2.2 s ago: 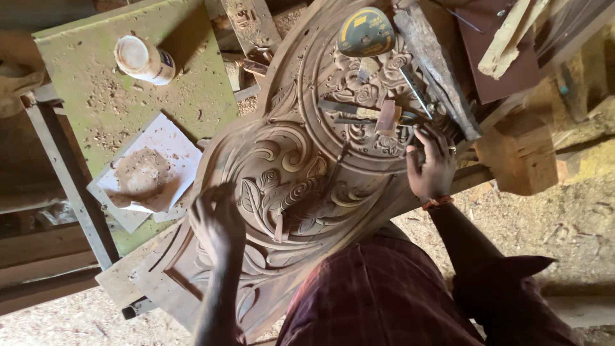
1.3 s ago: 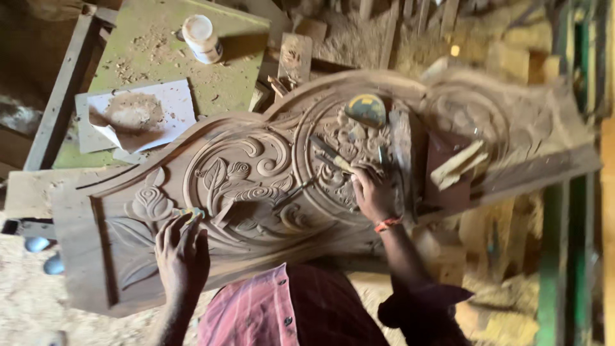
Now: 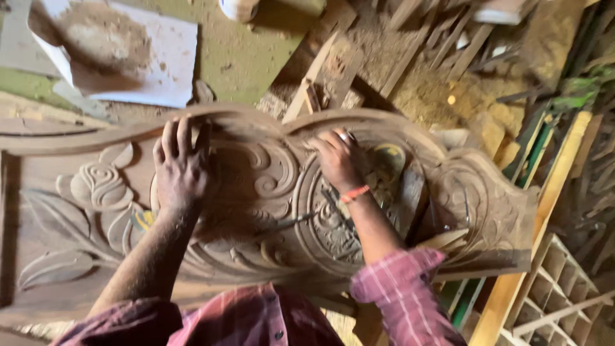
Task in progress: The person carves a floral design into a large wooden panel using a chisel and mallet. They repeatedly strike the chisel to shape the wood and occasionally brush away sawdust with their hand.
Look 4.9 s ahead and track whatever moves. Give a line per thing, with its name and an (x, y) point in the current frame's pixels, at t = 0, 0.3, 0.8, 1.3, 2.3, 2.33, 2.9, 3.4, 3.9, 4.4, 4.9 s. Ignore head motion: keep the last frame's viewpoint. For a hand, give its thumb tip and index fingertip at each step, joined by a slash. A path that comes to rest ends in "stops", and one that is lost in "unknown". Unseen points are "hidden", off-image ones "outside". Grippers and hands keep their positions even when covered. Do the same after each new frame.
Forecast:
folded reddish sandpaper: hidden hidden hidden hidden hidden hidden hidden hidden hidden (280, 207) (359, 240)
left hand: (208, 153)/(199, 120) (208, 150)/(197, 118) (210, 153)/(197, 118) (210, 152)/(197, 116) (210, 139)/(197, 104) (211, 139)/(198, 104) (210, 141)/(197, 105) (210, 140)/(198, 106) (212, 141)/(199, 105) (246, 165)/(236, 140) (295, 223)/(287, 214)
right hand: (305, 140)/(300, 140) (314, 133)/(312, 136) (310, 129)/(304, 133) (304, 127)/(297, 128) (309, 125)/(304, 127) (311, 126)/(308, 128) (299, 118)/(294, 123) (278, 124)/(274, 125) (293, 175)/(295, 179) (290, 215)/(284, 209) (364, 251)/(359, 238)

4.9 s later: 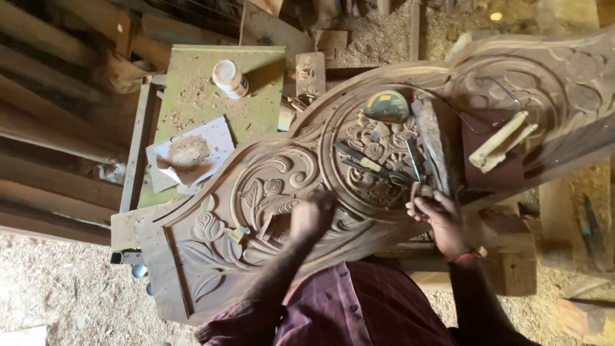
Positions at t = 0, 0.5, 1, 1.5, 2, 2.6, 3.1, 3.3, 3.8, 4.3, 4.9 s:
folded reddish sandpaper: (419, 193) (389, 190) (415, 181) (370, 202) (355, 209) (333, 226) (346, 214) (352, 210) (375, 178) (381, 155) (381, 155)
small folded sandpaper: (269, 229) hidden hidden hidden (341, 205) (409, 160) (404, 186) (406, 189) (411, 191) (354, 181) (383, 203)
thin dark chisel: (332, 197) hidden hidden hidden hidden (367, 159) stops
gray and yellow sanding disc scrap: (238, 234) (232, 230) (235, 259) hidden hidden (416, 138) (407, 139) stops
left hand: (339, 200)/(333, 197) (264, 236)/(263, 222) (251, 280)/(251, 266) (286, 215)/(285, 202) (340, 204)/(350, 196) (272, 202)/(243, 191) (366, 233)/(356, 194) (350, 227)/(335, 193) (372, 190)/(366, 171) (309, 230)/(307, 207) (353, 179)/(353, 162)
right hand: (421, 198)/(414, 190) (383, 196)/(389, 187) (409, 182)/(418, 170) (369, 203)/(366, 199) (365, 206)/(360, 200) (412, 158)/(415, 153) (407, 187)/(408, 183) (413, 188)/(412, 182) (414, 191)/(413, 183) (364, 180)/(362, 173) (392, 203)/(392, 199)

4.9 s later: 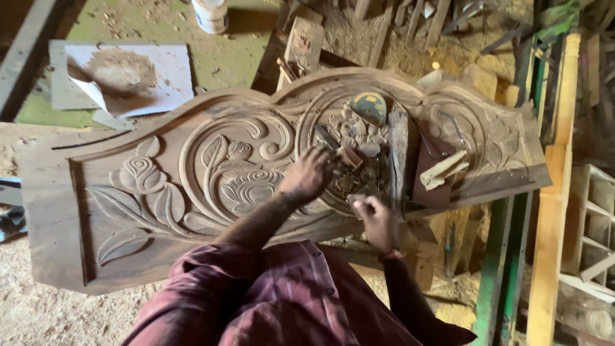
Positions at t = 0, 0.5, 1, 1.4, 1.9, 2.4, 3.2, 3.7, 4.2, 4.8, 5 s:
small folded sandpaper: (357, 200) (325, 204) (323, 204) (322, 207) (314, 200) (297, 176) (310, 205) (316, 208) (302, 189) (292, 155) (303, 183)
left hand: (329, 171)/(333, 155) (188, 182)/(175, 165) (195, 186)/(176, 172) (197, 186)/(179, 173) (200, 186)/(184, 173) (201, 180)/(184, 169) (201, 179)/(183, 169) (200, 179)/(183, 168) (195, 176)/(177, 160) (189, 174)/(170, 157) (189, 174)/(170, 156)
right hand: (357, 202)/(356, 199) (321, 207)/(323, 204) (315, 202)/(320, 199) (315, 205)/(325, 202) (306, 199)/(321, 198) (300, 183)/(312, 186) (312, 209)/(320, 204) (316, 208)/(326, 204) (295, 186)/(304, 184) (296, 165)/(302, 164) (302, 183)/(305, 180)

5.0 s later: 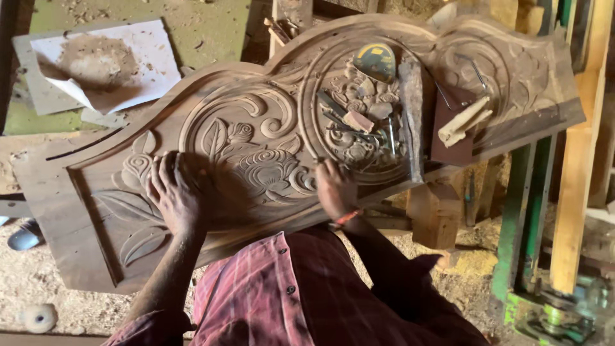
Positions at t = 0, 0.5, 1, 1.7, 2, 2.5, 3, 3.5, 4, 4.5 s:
small folded sandpaper: (318, 161) (329, 169) (320, 164) (384, 161) (322, 169) (316, 179) (308, 189) (261, 201) (277, 201) (290, 204)
left hand: (203, 169)/(180, 152) (202, 170)/(179, 152) (201, 167)/(177, 149) (204, 167)/(179, 148) (202, 168)/(177, 150) (206, 173)/(181, 153) (245, 249)/(240, 222) (238, 242)/(234, 219) stops
right hand: (317, 161)/(319, 158) (327, 171)/(324, 168) (317, 161)/(318, 156) (380, 161)/(382, 163) (321, 166)/(322, 163) (356, 174)/(351, 177) (313, 194)/(315, 191) (265, 202)/(268, 201) (274, 201)/(277, 201) (285, 205)/(289, 202)

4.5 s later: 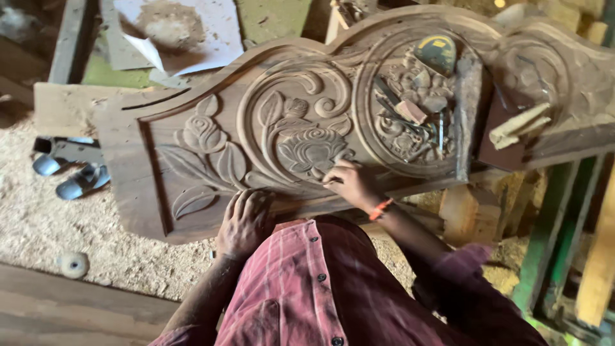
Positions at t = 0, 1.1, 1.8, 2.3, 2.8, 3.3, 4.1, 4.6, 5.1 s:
small folded sandpaper: (326, 183) (296, 194) (343, 187) (349, 197) (370, 185) (385, 182) (392, 173) (404, 171) (374, 164)
left hand: (274, 213)/(272, 191) (282, 242)/(271, 223) (284, 240)/(268, 221) (281, 230)/(269, 217) (281, 224)/(270, 210) (279, 228)/(271, 211) (280, 227)/(272, 208) (281, 229)/(274, 208) (277, 220)/(282, 209)
right hand: (320, 183)/(325, 181) (290, 192)/(291, 191) (350, 186)/(348, 188) (357, 194)/(347, 195) (374, 181)/(368, 183) (388, 182)/(378, 183) (392, 172)/(386, 170) (404, 173)/(400, 170) (381, 166)/(379, 161)

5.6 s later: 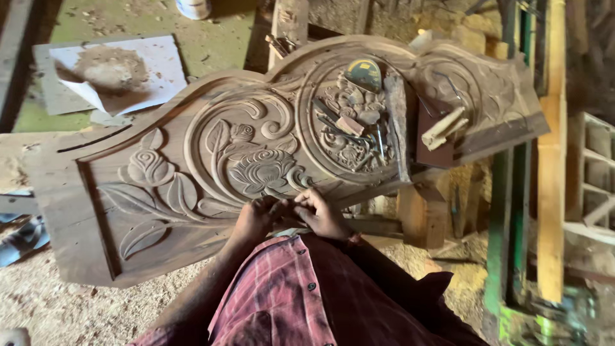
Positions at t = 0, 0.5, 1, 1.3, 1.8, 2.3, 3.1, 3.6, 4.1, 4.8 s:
small folded sandpaper: (291, 203) (301, 196) (298, 166) (304, 171) (292, 162) (293, 169) (296, 157) (279, 153) (289, 144) (292, 146)
left hand: (282, 203)/(285, 206) (288, 202)/(293, 210) (251, 188)/(245, 174) stops
right hand: (298, 207)/(298, 197) (307, 198)/(302, 196) (307, 171)/(302, 166) (314, 175)/(306, 170) (306, 170)/(297, 164) (294, 173)/(290, 171) (302, 155)/(296, 153) (286, 157)/(278, 152) (291, 153)/(283, 150) (297, 149)/(290, 144)

